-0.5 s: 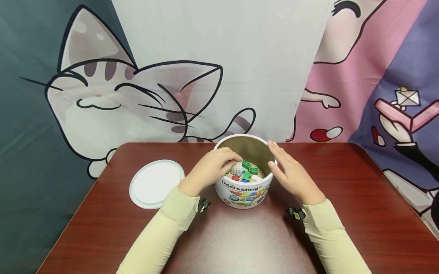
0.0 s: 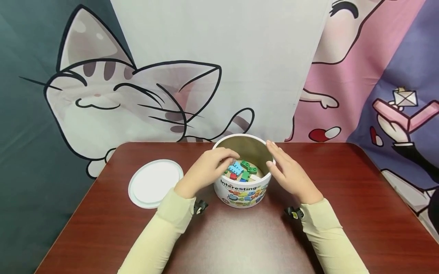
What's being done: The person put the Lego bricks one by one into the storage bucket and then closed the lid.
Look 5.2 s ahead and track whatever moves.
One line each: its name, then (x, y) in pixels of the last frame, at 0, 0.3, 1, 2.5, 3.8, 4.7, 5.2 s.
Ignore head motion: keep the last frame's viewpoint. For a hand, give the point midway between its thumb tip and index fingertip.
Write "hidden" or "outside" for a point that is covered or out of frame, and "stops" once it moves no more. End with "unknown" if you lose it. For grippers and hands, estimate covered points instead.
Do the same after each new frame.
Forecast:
white round bucket lid: (156, 183) (156, 183) (156, 183) (156, 184) (147, 161) (207, 135) (235, 146)
left hand: (235, 159) (217, 153) (160, 150) (132, 175) (115, 145) (172, 146) (202, 156)
right hand: (267, 154) (267, 154) (249, 178) (177, 188) (177, 170) (248, 130) (269, 130)

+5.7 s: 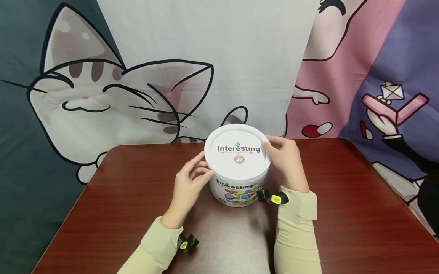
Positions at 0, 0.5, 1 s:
left hand: (209, 162) (205, 156) (221, 146)
right hand: (265, 140) (265, 145) (249, 140)

